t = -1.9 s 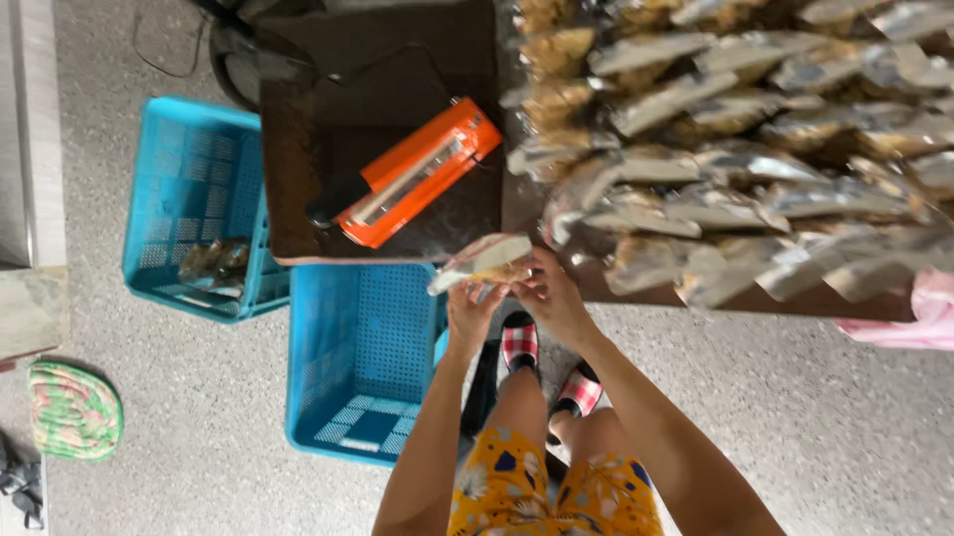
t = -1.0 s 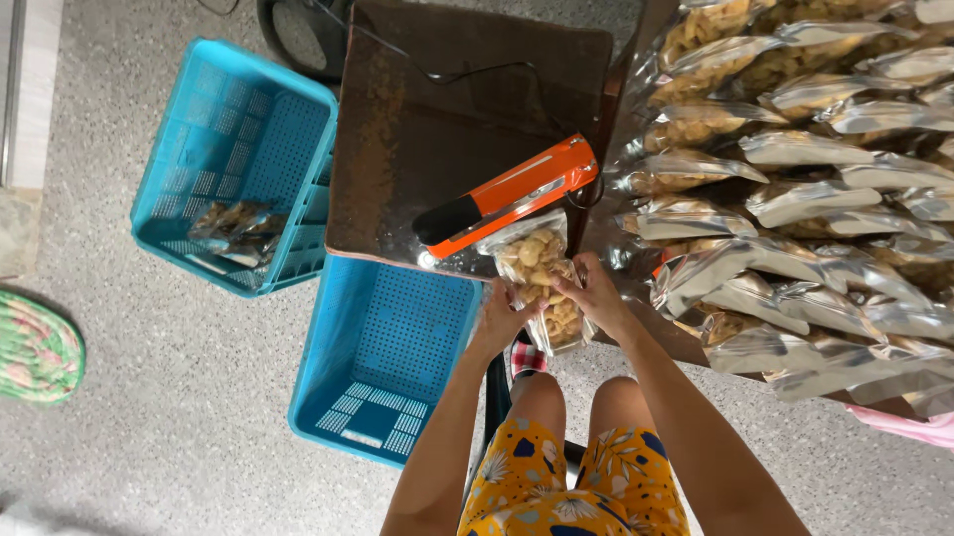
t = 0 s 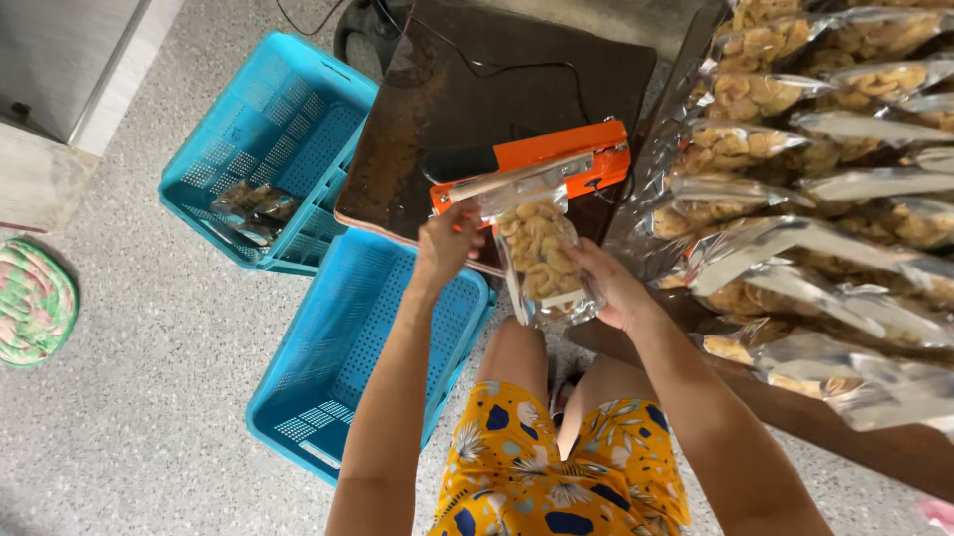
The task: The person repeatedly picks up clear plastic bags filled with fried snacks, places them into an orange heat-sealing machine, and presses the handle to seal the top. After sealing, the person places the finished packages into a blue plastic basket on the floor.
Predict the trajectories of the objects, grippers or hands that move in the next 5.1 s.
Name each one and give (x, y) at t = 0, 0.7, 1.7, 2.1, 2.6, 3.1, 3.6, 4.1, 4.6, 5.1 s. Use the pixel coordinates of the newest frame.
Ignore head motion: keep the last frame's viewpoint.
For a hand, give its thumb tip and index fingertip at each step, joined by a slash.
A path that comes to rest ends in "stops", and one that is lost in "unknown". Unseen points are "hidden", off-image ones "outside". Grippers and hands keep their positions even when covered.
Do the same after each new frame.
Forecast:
clear bag of fried snacks: (540, 253) (517, 232) (519, 230) (521, 232) (521, 230) (523, 228) (522, 228) (527, 239) (584, 316) (619, 404)
left hand: (473, 217)/(477, 208) (466, 103)/(455, 104) (459, 117)/(451, 128) (466, 118)/(461, 127) (467, 119)/(460, 128) (466, 116)/(458, 128) (464, 115)/(457, 130) (470, 107)/(463, 112) (610, 220)/(600, 206) (614, 311)/(607, 309)
right hand: (570, 244)/(554, 244) (545, 219)/(529, 225) (545, 210)/(537, 219) (545, 211)/(534, 221) (545, 208)/(532, 218) (545, 207)/(531, 217) (547, 207)/(532, 215) (556, 230)/(543, 232) (617, 331)/(601, 302) (659, 436)/(644, 382)

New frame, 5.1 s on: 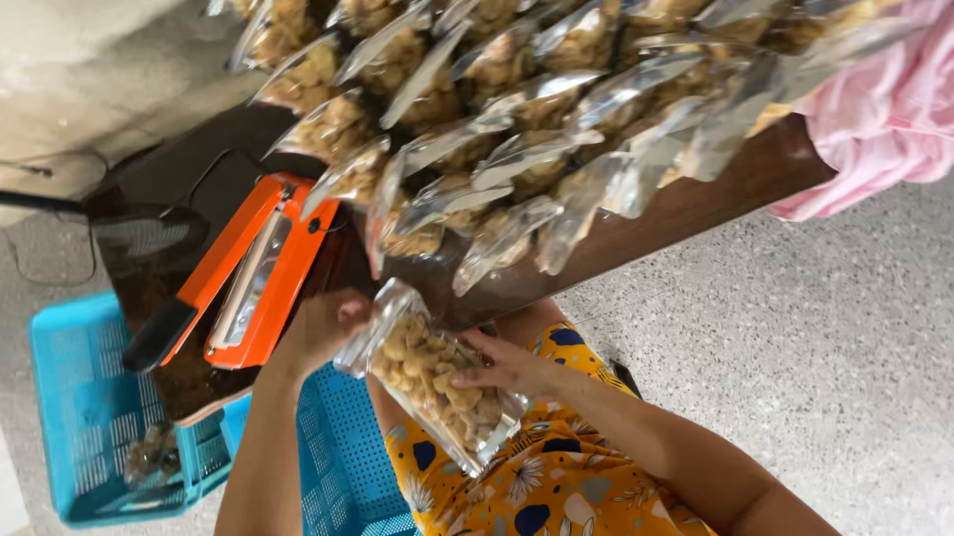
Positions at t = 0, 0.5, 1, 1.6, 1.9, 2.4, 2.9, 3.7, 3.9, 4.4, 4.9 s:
orange heat sealer with black handle: (250, 271) (250, 271) (250, 271) (244, 271) (253, 267) (261, 261) (272, 257) (282, 257) stops
clear bag of fried snacks: (432, 377) (453, 370) (447, 386) (344, 337) (297, 318) (280, 316) stops
left hand: (370, 315)/(374, 314) (349, 340)/(349, 336) (162, 268)/(146, 261) (165, 269)/(161, 276) (158, 265)/(159, 278) (172, 265)/(184, 278) (181, 264)/(194, 278) (200, 267)/(217, 272) (203, 268)/(218, 267) (198, 268)/(215, 272) (191, 265)/(204, 273)
right hand: (453, 381)/(442, 341) (479, 377)/(480, 333) (479, 383)/(460, 349) (359, 324)/(361, 310) (304, 299)/(314, 288) (276, 290)/(285, 296) (272, 290)/(283, 295) (282, 293)/(288, 296) stops

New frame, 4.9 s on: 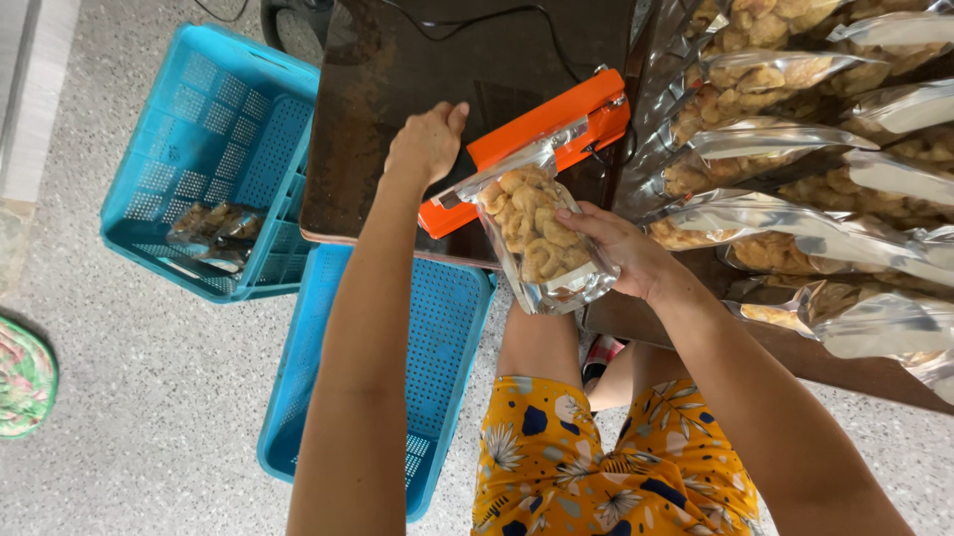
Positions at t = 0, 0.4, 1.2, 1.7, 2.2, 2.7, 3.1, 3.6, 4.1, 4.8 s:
orange heat sealer with black handle: (522, 149) (494, 177) stops
clear bag of fried snacks: (537, 229) (547, 284) (581, 344) (545, 366) (384, 351) (421, 410) (428, 413) (426, 417) (427, 417) (427, 444)
left hand: (464, 104)/(453, 117) (522, 111)/(520, 97) (488, 281)/(479, 279) (510, 287)/(520, 273) (348, 363)/(342, 350) (406, 415)/(406, 391) (421, 430)/(422, 407) (433, 427)/(433, 407) (430, 439)/(441, 407) (426, 425)/(395, 393)
right hand: (565, 209)/(545, 213) (575, 287)/(560, 264) (608, 344)/(596, 309) (573, 380)/(560, 312) (591, 311)/(597, 257) (633, 342)/(644, 296) (630, 345)/(645, 304) (622, 349)/(633, 309) (625, 350)/(637, 314) (653, 334)/(660, 299)

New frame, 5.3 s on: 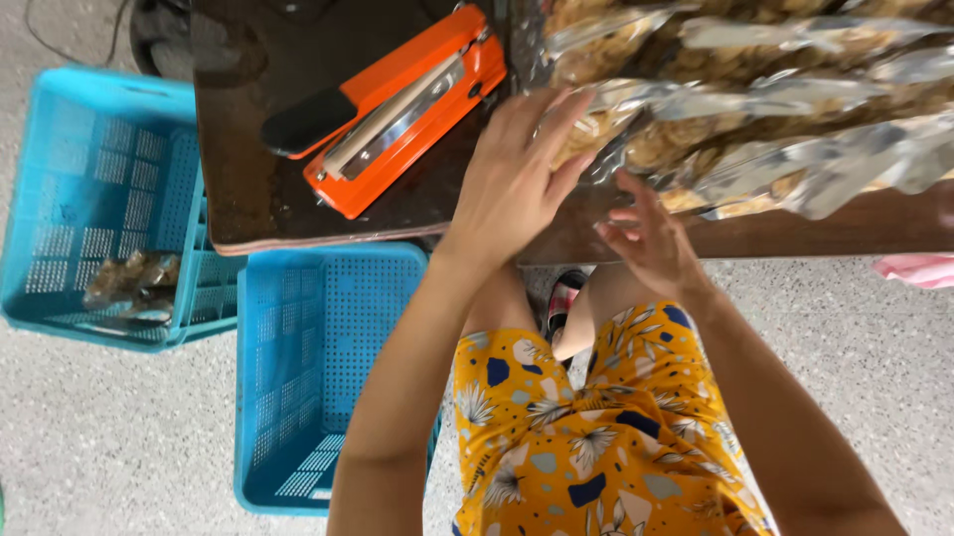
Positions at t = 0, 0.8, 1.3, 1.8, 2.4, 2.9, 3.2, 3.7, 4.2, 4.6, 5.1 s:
clear bag of fried snacks: (599, 122) (541, 234) (467, 209) (433, 199) (437, 194) (440, 199) (439, 200) (413, 200) (409, 201) (410, 199) (449, 214)
left hand: (584, 161)/(578, 97) (522, 132)/(519, 153) (308, 43)/(289, 55) (319, 71)/(309, 96) (325, 83)/(324, 100) (333, 83)/(332, 101) (333, 86)/(335, 105) (328, 85)/(336, 95) (332, 82)/(333, 95) (329, 82)/(332, 93) (322, 17)/(313, 3)
right hand: (601, 227)/(622, 172) (607, 252)/(577, 200) (495, 184)/(472, 173) (453, 148)/(439, 166) (453, 138)/(441, 158) (453, 141)/(433, 158) (450, 144)/(431, 157) (441, 147)/(421, 150) (442, 151)/(425, 151) (439, 152)/(427, 157) (490, 195)/(467, 180)

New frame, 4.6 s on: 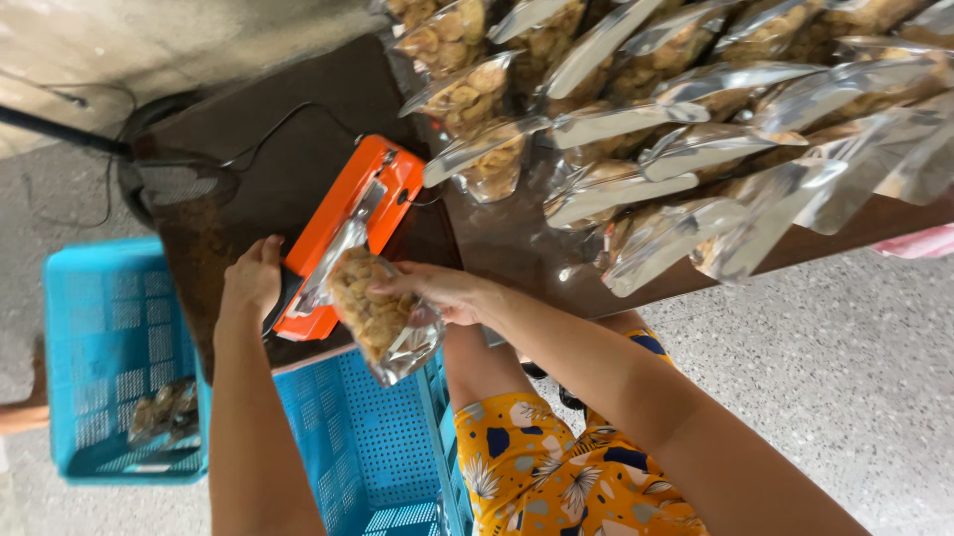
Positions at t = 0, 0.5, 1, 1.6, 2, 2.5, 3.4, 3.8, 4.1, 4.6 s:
clear bag of fried snacks: (376, 307) (398, 335) (484, 388) (363, 511) (381, 488) (433, 475) hidden hidden hidden (430, 505)
clear bag of fried snacks: (659, 244) (659, 244) (659, 244) (659, 244) (659, 244) (659, 244) (659, 244) (682, 227) (588, 313) (497, 328)
left hand: (270, 237)/(279, 237) (237, 213)/(228, 200) (405, 313)/(400, 311) (317, 478)/(333, 453) (382, 494)/(379, 473) (448, 479)/(437, 453) (496, 369)/(474, 345) (668, 269)/(676, 226) (546, 284)/(543, 272) (284, 258)/(283, 249)
right hand: (373, 293)/(373, 281) (426, 327)/(413, 295) (521, 383)/(490, 327) (439, 482)/(400, 411) (506, 402)/(487, 370) (548, 375)/(536, 346) (674, 297)/(662, 273) (678, 306)/(670, 274) (661, 323)/(638, 271) (514, 340)/(491, 306)

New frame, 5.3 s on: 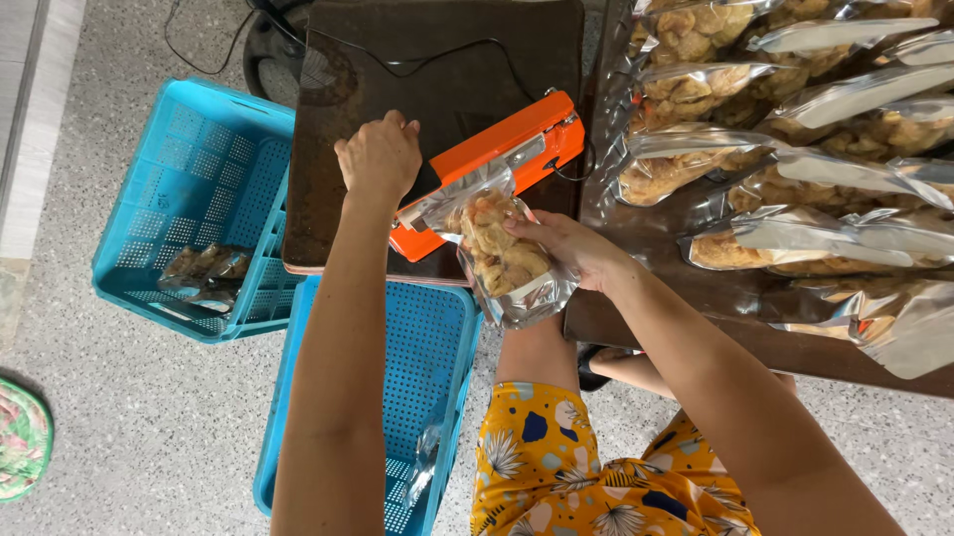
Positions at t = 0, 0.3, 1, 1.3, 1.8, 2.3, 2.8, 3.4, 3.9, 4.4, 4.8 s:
orange heat sealer with black handle: (484, 170) (488, 172) (494, 174) (493, 173) (493, 172) (493, 172) (493, 172) (488, 188) stops
clear bag of fried snacks: (504, 250) (506, 247) (512, 254) (512, 255) (512, 254) (512, 253) (511, 253) (526, 303) (416, 364) (422, 377) (447, 387)
left hand: (413, 123)/(400, 132) (421, 131)/(410, 146) (418, 137)/(415, 151) (420, 138)/(420, 152) (419, 139)/(420, 150) (419, 139)/(420, 152) (421, 138)/(421, 153) (475, 195)/(474, 159) (334, 382)/(349, 364) (391, 393)/(394, 375) (434, 402)/(432, 384)
right hand: (508, 224)/(499, 229) (505, 217)/(496, 226) (511, 227)/(510, 231) (511, 226)/(506, 229) (511, 227)/(508, 229) (511, 226)/(508, 227) (512, 227)/(508, 226) (544, 326)/(530, 284) (477, 393)/(469, 331) (589, 379)/(579, 345) (611, 379)/(603, 348)

